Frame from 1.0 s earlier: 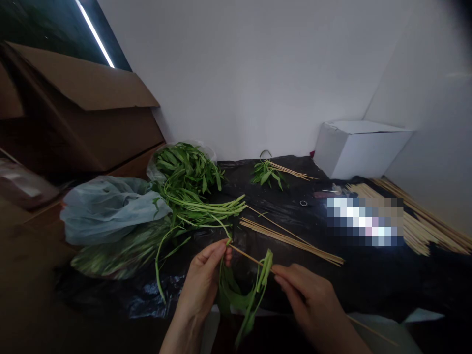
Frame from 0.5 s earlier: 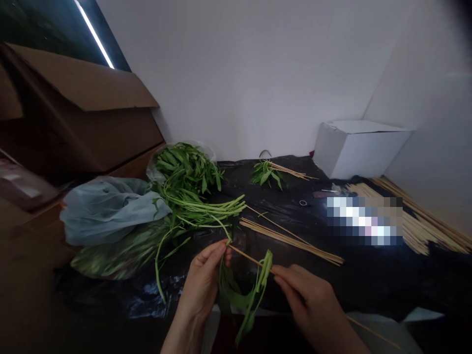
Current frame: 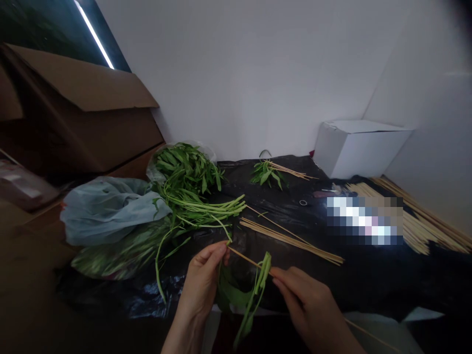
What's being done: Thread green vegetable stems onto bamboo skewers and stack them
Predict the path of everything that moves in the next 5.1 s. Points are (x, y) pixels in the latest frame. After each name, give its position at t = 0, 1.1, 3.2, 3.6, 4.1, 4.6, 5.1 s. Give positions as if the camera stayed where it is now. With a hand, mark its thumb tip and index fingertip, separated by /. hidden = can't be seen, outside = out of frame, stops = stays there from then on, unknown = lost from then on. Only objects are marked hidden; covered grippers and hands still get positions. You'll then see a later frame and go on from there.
bamboo skewer: (268, 272) (264, 270) (286, 170) (282, 169) hidden hidden hidden
bunch of leafy green stems: (257, 292) (249, 289) (261, 175) stops
long curved green stem: (157, 255) (157, 255) (157, 255) (157, 255) (157, 255) (155, 269) (149, 272)
left hand: (228, 246)/(228, 243) (239, 255)/(239, 260) unknown
right hand: (280, 282)/(266, 276) (272, 278)/(259, 277) (299, 174)/(297, 171) unknown

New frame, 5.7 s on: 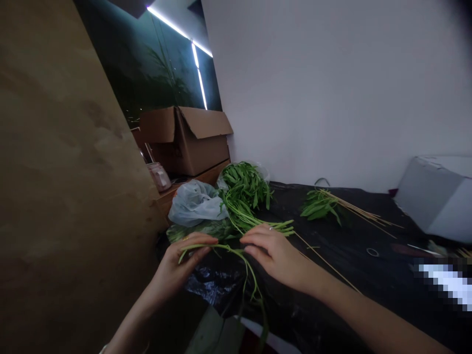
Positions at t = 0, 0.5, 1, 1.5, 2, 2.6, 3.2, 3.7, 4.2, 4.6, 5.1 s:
long curved green stem: (235, 251) (249, 263) (259, 273) (265, 262) (269, 265) (268, 264) (267, 262) (280, 274) hidden hidden hidden
leafy green stem: hidden hidden hidden hidden hidden hidden hidden hidden hidden (253, 227) (266, 229)
left hand: (210, 248)/(218, 244) (234, 248)/(237, 238) (256, 269)/(249, 276) (233, 269)/(236, 272) (270, 274)/(273, 278) (269, 274)/(270, 277) (258, 271)/(257, 274) (245, 251)/(240, 253) (225, 241)/(222, 244) (226, 249)/(219, 255) (238, 247)/(236, 250)
right hand: (247, 249)/(238, 246) (240, 252)/(237, 252) (252, 257)/(250, 257) (263, 246)/(263, 247) (270, 248)/(267, 247) (275, 246)/(272, 243) (280, 251)/(277, 249) (289, 257)/(287, 259) (261, 244)/(259, 246) (257, 237)/(256, 239) (310, 251)/(304, 257)

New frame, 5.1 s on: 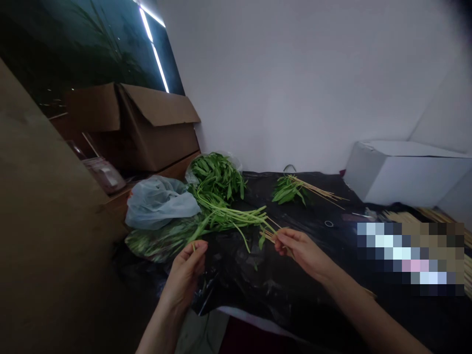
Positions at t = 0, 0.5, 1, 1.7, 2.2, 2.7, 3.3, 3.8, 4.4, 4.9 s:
leafy green stem: (237, 220) (243, 227) (239, 234) (235, 236) (235, 242) (227, 257) (229, 259) (165, 278) (227, 270) (240, 272)
bamboo skewer: (276, 224) (276, 224) (276, 224) (276, 224) (276, 224) (276, 224) (276, 224) (276, 224) (288, 227) (286, 206)
left hand: (208, 244)/(207, 248) (198, 219)/(196, 218) (229, 242)/(230, 240) (224, 241)/(224, 241) (215, 241)/(214, 244) (221, 236)/(218, 241) (228, 263)/(232, 267) (181, 242)/(180, 245) (238, 233)/(239, 235) (243, 241)/(246, 237)
right hand: (279, 235)/(275, 241) (299, 244)/(295, 254) (296, 246)/(292, 255) (291, 252)/(289, 264) (284, 253)/(283, 266) (275, 254)/(274, 266) (267, 256)/(266, 269) (221, 310)/(217, 316) (290, 229)/(292, 231) (288, 213)/(285, 216)

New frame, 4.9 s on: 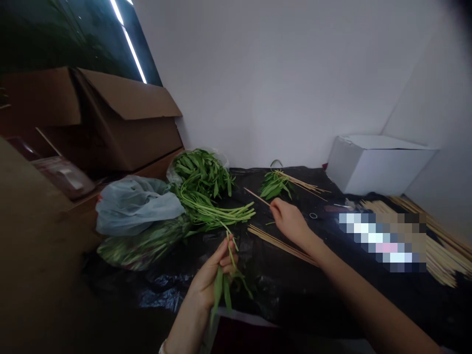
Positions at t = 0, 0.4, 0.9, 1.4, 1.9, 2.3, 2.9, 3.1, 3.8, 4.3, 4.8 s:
leafy green stem: (225, 275) (222, 282) (220, 284) (220, 283) (220, 288) (219, 291) (221, 292) (221, 291) (238, 263) (257, 284) (240, 276)
bamboo skewer: (268, 204) (261, 263) (261, 266) (262, 266) (262, 271) (259, 272) (256, 270) (253, 268) (261, 250) (267, 262) (260, 271)
left hand: (228, 242)/(231, 238) (229, 246)/(234, 244) (226, 247)/(229, 246) (228, 251)/(227, 244) (231, 251)/(228, 247) (228, 248)/(230, 259) (233, 250)/(231, 264) (233, 249)/(234, 259) (230, 250)/(231, 240) (230, 248)/(231, 246) (229, 251)/(229, 246)
right hand: (272, 209)/(270, 212) (277, 273)/(261, 260) (280, 281)/(262, 265) (280, 280)/(262, 266) (279, 285)/(262, 270) (277, 286)/(261, 271) (269, 281)/(253, 269) (265, 276)/(251, 266) (262, 256)/(255, 264) (277, 277)/(262, 272) (272, 285)/(258, 274)

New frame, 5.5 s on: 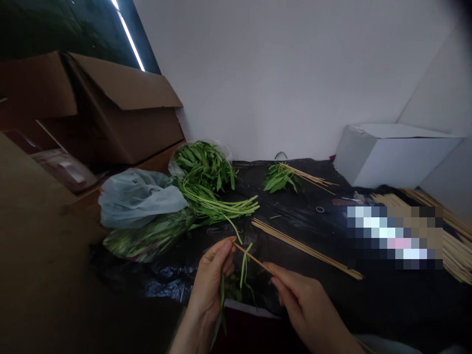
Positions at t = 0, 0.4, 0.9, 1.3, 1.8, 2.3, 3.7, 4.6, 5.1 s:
leafy green stem: (243, 270) (242, 270) (241, 268) (241, 266) (247, 256) (256, 244) (241, 261) stops
bamboo skewer: (267, 268) (265, 268) (263, 268) (265, 267) (275, 247) (283, 237) (266, 253) (267, 254) (264, 257)
left hand: (234, 242)/(234, 241) (234, 242)/(236, 242) (238, 246)/(241, 249) (234, 240)/(243, 243) (235, 228)/(246, 234) (212, 231)/(219, 217) (215, 231)/(225, 226) (227, 230)/(226, 225) (232, 232)/(232, 230)
right hand: (277, 281)/(262, 268) (276, 280)/(261, 268) (274, 282)/(260, 265) (274, 278)/(260, 263) (282, 255)/(270, 245) (292, 253)/(275, 238) (273, 260)/(259, 258) (275, 261)/(261, 256) (271, 263)/(256, 258)

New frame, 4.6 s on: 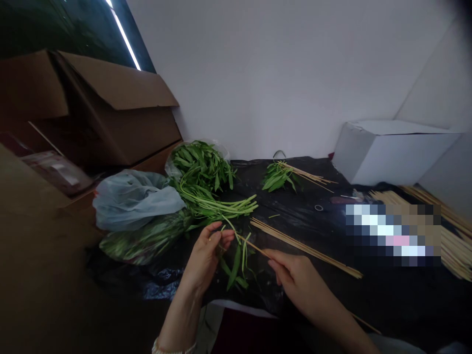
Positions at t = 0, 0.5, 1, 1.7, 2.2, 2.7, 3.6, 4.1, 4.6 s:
leafy green stem: (240, 263) (238, 264) (239, 264) (238, 264) (238, 264) (237, 264) (253, 259) stops
bamboo skewer: (265, 255) (262, 258) (262, 257) (261, 258) (261, 257) (259, 257) (281, 246) (280, 246) (276, 247)
thick leafy green stem: hidden hidden hidden hidden hidden hidden (211, 200) (180, 179) (123, 234)
left hand: (224, 232)/(223, 226) (230, 233)/(230, 231) (232, 235)/(232, 231) (233, 235)/(232, 234) (235, 237)/(235, 237) (237, 237)/(237, 238) (211, 201)/(215, 197) (185, 180)/(188, 171) (118, 169)/(129, 162)
right hand: (273, 262)/(259, 257) (269, 265)/(254, 259) (270, 265)/(254, 260) (269, 264)/(254, 261) (267, 264)/(253, 261) (265, 263)/(251, 255) (283, 243)/(279, 242) (279, 244)/(275, 246) (269, 241)/(263, 244)

